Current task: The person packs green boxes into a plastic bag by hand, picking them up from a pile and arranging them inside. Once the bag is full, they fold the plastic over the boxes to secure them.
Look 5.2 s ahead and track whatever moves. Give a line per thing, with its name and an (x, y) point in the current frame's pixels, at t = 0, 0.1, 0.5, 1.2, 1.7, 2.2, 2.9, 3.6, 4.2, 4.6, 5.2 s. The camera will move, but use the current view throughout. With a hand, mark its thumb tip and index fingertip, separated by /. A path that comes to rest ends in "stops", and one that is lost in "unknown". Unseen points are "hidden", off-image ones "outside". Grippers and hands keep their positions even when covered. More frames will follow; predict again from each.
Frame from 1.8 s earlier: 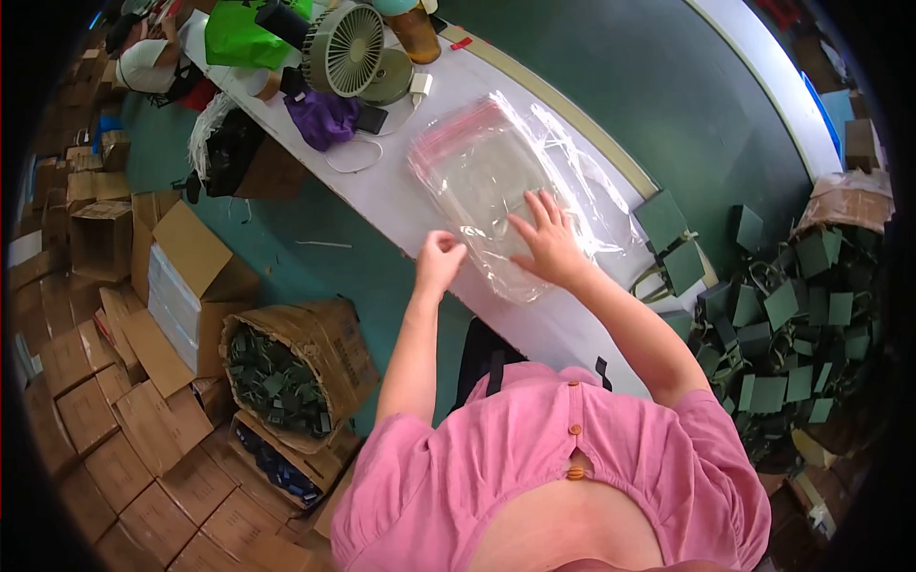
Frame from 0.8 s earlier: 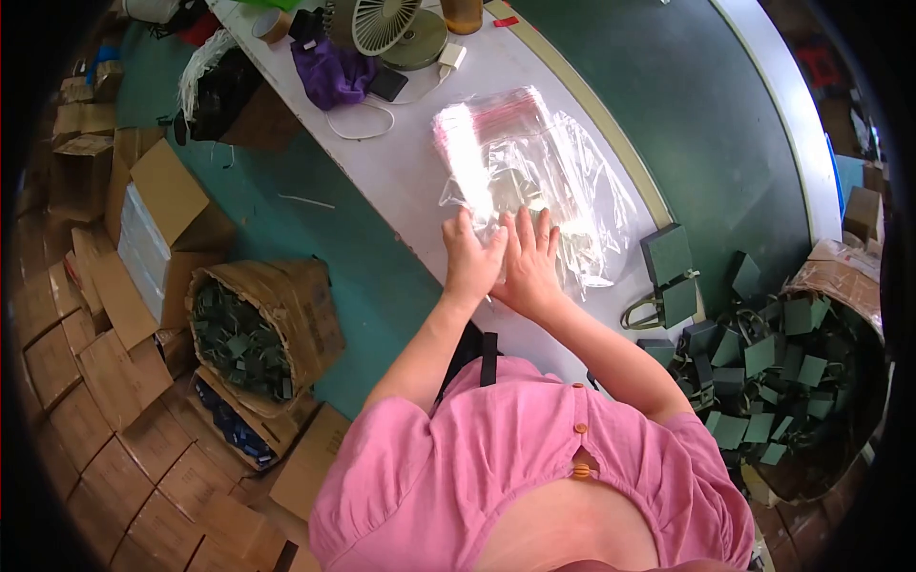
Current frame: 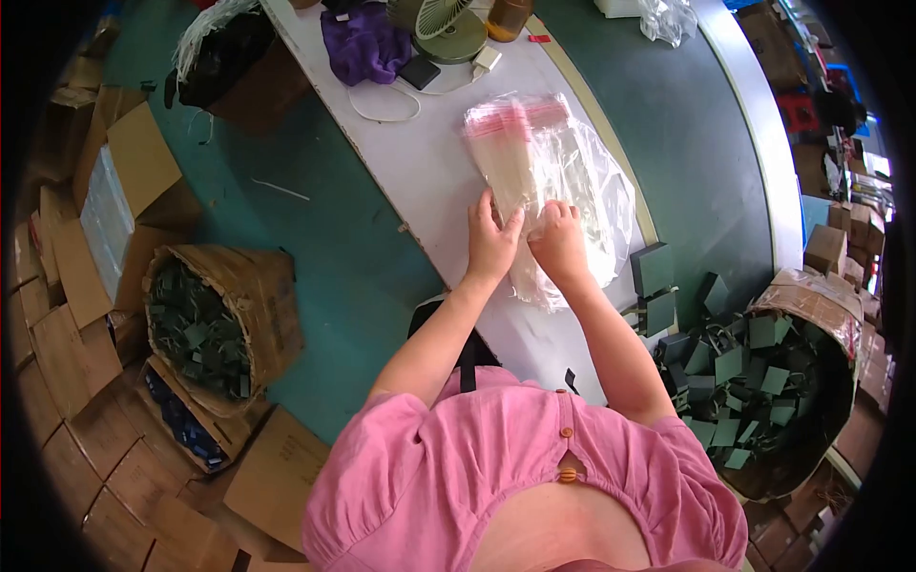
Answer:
stack of clear bags with pink strips: (527, 193) (526, 191) (535, 195) (543, 182) (591, 212) (587, 213) (590, 213) (576, 219) (575, 222) (591, 232) (613, 255)
large clear plastic bag: (608, 207) (608, 207) (608, 207) hidden hidden hidden hidden hidden hidden hidden (714, 222)
left hand: (514, 211)/(490, 187) (508, 205)/(487, 187) (506, 195)/(492, 194) (562, 221)/(558, 199) (552, 245)/(558, 216) (590, 233)/(593, 211) (593, 219)/(588, 212) (486, 224)/(495, 218) (584, 284)/(598, 255) (558, 223)/(562, 163) (495, 217)/(501, 193)
right hand: (538, 230)/(545, 210) (547, 231)/(552, 212) (569, 224)/(567, 217) (557, 193)/(553, 199) (670, 194)/(662, 192) (670, 216)/(664, 213) (659, 202)/(651, 200) (666, 211)/(664, 206) (653, 210)/(649, 206) (657, 259)/(657, 250) (726, 321)/(742, 272)

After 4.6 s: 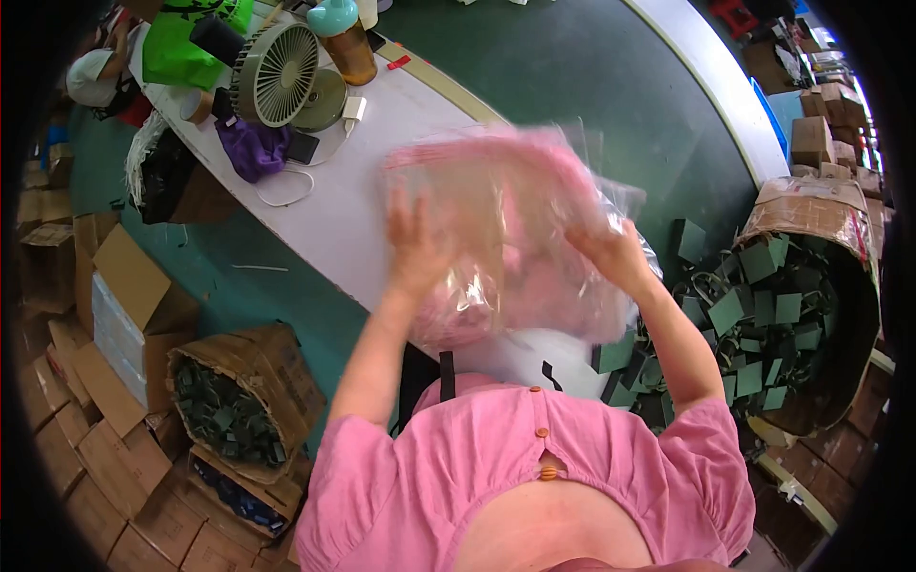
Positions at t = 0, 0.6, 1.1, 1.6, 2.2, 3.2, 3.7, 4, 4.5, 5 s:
stack of clear bags with pink strips: (501, 236) (479, 273) (415, 190) (422, 171) (433, 181) stops
large clear plastic bag: hidden (603, 189) (524, 122) (567, 167) (526, 317) (508, 369) (508, 311) (518, 286) stops
green box with ribbon handles: hidden hidden hidden hidden (613, 347) (613, 347) (600, 350) (594, 371) (599, 364) (618, 386)
green box with ribbon handles: (623, 284) (623, 284) (623, 284) (623, 284) (623, 284) (623, 284) (623, 284) (623, 284) (623, 284) (615, 333)
left hand: (462, 241)/(425, 191) (342, 285)/(342, 261) (420, 274)/(427, 266) (452, 285)/(440, 253) (488, 319)/(468, 277) (452, 383)/(472, 369) (457, 357)/(463, 344) (515, 381)/(513, 386) (552, 345)/(558, 317) (592, 346)/(619, 325)
right hand: (571, 242)/(573, 231) (636, 304)/(622, 246) (505, 175)/(493, 167) (564, 216)/(539, 197) (514, 355)/(502, 339) (567, 394)/(565, 387) (587, 384)/(594, 370) (592, 401)/(599, 387) (580, 386)/(597, 363) (598, 405)/(635, 392)

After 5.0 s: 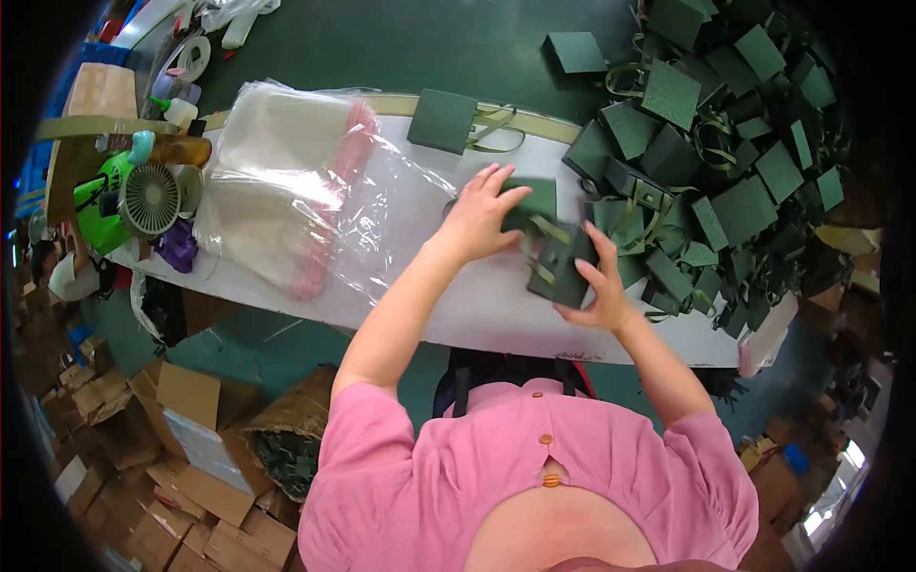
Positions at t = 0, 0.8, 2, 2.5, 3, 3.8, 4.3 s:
green box with ribbon handles: (563, 265) (513, 219) (532, 236) (532, 236) (532, 236) (532, 236) (525, 233)
green box with ribbon handles: (530, 203) hidden hidden (538, 243) stops
green box with ribbon handles: (442, 120) (439, 118) (464, 107) (513, 190) (535, 302) (491, 368) (491, 325)
left hand: (512, 233)/(524, 190) (475, 107)/(472, 100) (463, 134)/(473, 68) (502, 221)/(572, 168) (526, 327)/(589, 294) (497, 394)/(507, 340) (498, 329)/(451, 306)
right hand: (559, 301)/(574, 261) (518, 264)/(508, 207) (546, 254)/(557, 203) (581, 192)/(576, 208) (631, 301)/(619, 299) (580, 338)/(572, 329) (517, 266)/(517, 219)

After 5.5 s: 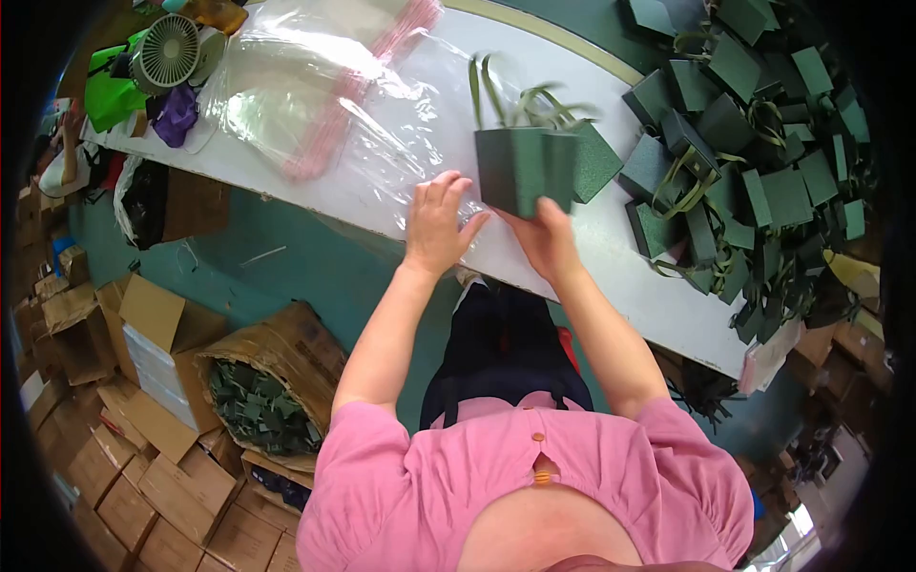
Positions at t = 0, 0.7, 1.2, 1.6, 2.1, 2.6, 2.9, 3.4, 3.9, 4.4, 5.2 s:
large clear plastic bag: (408, 136) (409, 187) (364, 157) (345, 144) (372, 107) (416, 141) (400, 143) (415, 149) (440, 146) (458, 157) (458, 157)
green box with ribbon handles: (544, 172) (535, 283) (447, 182) (421, 203) (404, 139) (442, 82) (439, 80) (446, 73) (428, 65) (447, 63) (447, 63)
green box with ribbon handles: (591, 160) (591, 160) (591, 160) (591, 160) (591, 160) (591, 160) (591, 160) (591, 160) (591, 160) (591, 160) (546, 263)
green box with ribbon handles: (501, 172) (526, 288) (436, 201) (415, 216) (384, 151) (432, 89) (422, 86) (433, 81) (435, 71) (458, 85) (458, 85)
green box with ribbon handles: (651, 172) (651, 172) (651, 172) (651, 172) (651, 172) (651, 172) (651, 172) (651, 172) (651, 172) (659, 159) (602, 175)
left hand: (482, 212)/(468, 182) (431, 198)/(427, 189) (385, 183)/(387, 186) (415, 187)/(426, 185) (333, 197)/(279, 188) (414, 257)/(411, 207) (393, 280)/(403, 267) (374, 280)/(375, 281) (418, 294)/(410, 267) (587, 235)/(589, 193) (547, 305)/(542, 259)
right hand: (543, 201)/(517, 167) (578, 312)/(523, 275) (462, 225)/(450, 155) (442, 232)/(401, 187) (401, 186)/(422, 112) (441, 133)/(447, 61) (417, 119)/(467, 65) (431, 112)/(451, 54) (428, 121)/(445, 56) (643, 197)/(667, 151) (596, 209)/(597, 157)

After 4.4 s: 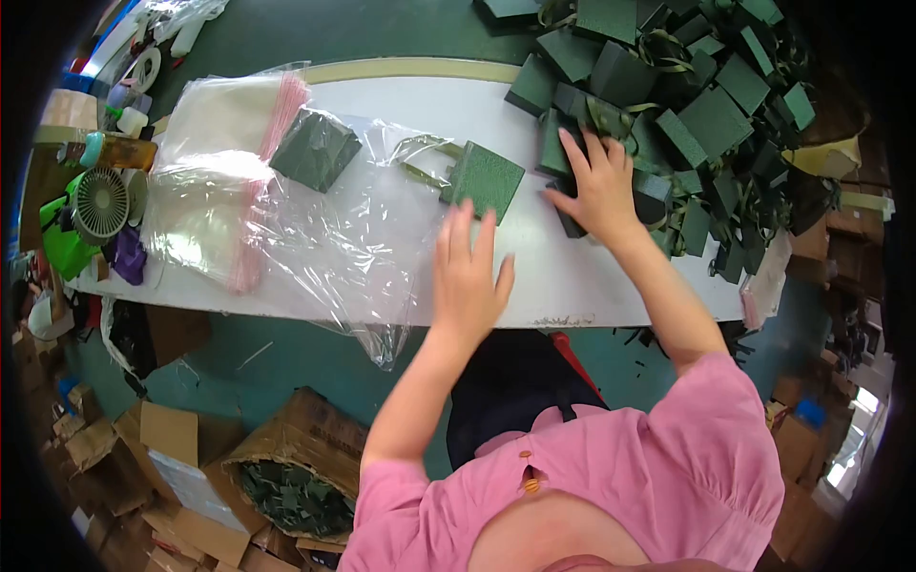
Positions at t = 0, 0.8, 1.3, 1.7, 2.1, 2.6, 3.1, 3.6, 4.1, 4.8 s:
large clear plastic bag: (351, 236) (351, 236) (351, 236) (346, 228) (340, 229) (369, 222) (388, 217) stops
green box with ribbon handles: (484, 182) (480, 298) (480, 300) (504, 268) (319, 262) (299, 220) (313, 219) (313, 219) (313, 219) hidden
green box with ribbon handles: (561, 146) (504, 191) (500, 290) (527, 266) (324, 250) (299, 205) (306, 197) stops
green box with ribbon handles: hidden (577, 218) (577, 218) (577, 218) (577, 218) (577, 218) (577, 218) (517, 250) (499, 284) (529, 274)
green box with ribbon handles: hidden hidden hidden hidden hidden hidden (621, 204) (625, 225) (573, 248) (542, 265)
left hand: (505, 258)/(488, 218) (498, 335)/(468, 298) (448, 352)/(442, 342) (354, 302)/(341, 273) (339, 313)/(309, 296) (376, 336)/(371, 333) (427, 360)/(414, 350) (533, 275)/(514, 245) (496, 312)/(474, 292) (408, 310)/(373, 286)
right hand: (557, 192)/(562, 136) (511, 226)/(489, 176) (510, 323)/(488, 277) (583, 302)/(509, 256) (358, 275)/(317, 234) (322, 247)/(293, 206) (584, 247)/(611, 208) (642, 241)/(630, 243) (594, 264)/(561, 230) (550, 301)/(539, 248)

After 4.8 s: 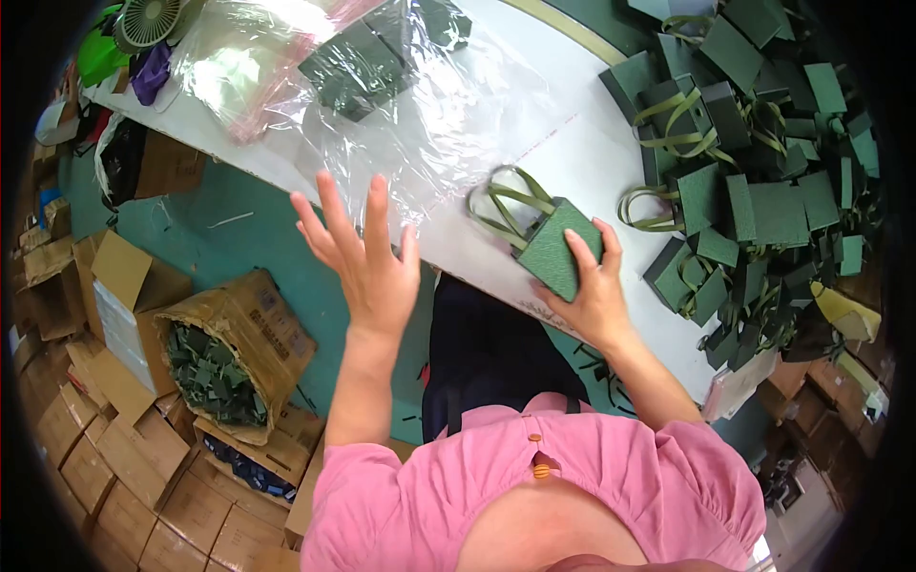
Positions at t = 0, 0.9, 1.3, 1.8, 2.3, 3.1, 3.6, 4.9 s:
large clear plastic bag: (422, 114) (412, 117) (418, 97) (419, 115) (421, 121) (487, 126) (487, 126) (426, 130)
green box with ribbon handles: (544, 250) (317, 146) (337, 124) (324, 129) stops
green box with ribbon handles: (563, 247) (324, 138) (336, 114) (320, 115) stops
green box with ribbon handles: hidden hidden hidden (633, 84) (633, 84) (652, 92) (549, 233) (482, 95)
green box with ribbon handles: hidden hidden hidden hidden hidden (716, 194) (707, 202) (478, 79)
left hand: (403, 225)/(380, 178) (334, 230)/(328, 227) (377, 204)/(365, 204) (381, 243)/(372, 238) (368, 253)/(361, 246) (688, 150)/(716, 107) (539, 275)/(555, 247) (378, 246)/(336, 204)
right hand: (548, 289)/(567, 230) (348, 190)/(325, 131) (375, 177)/(371, 112) (364, 161)/(361, 154) (479, 83)/(483, 65) (684, 224)/(720, 186) (684, 240)/(706, 205) (462, 135)/(484, 70)

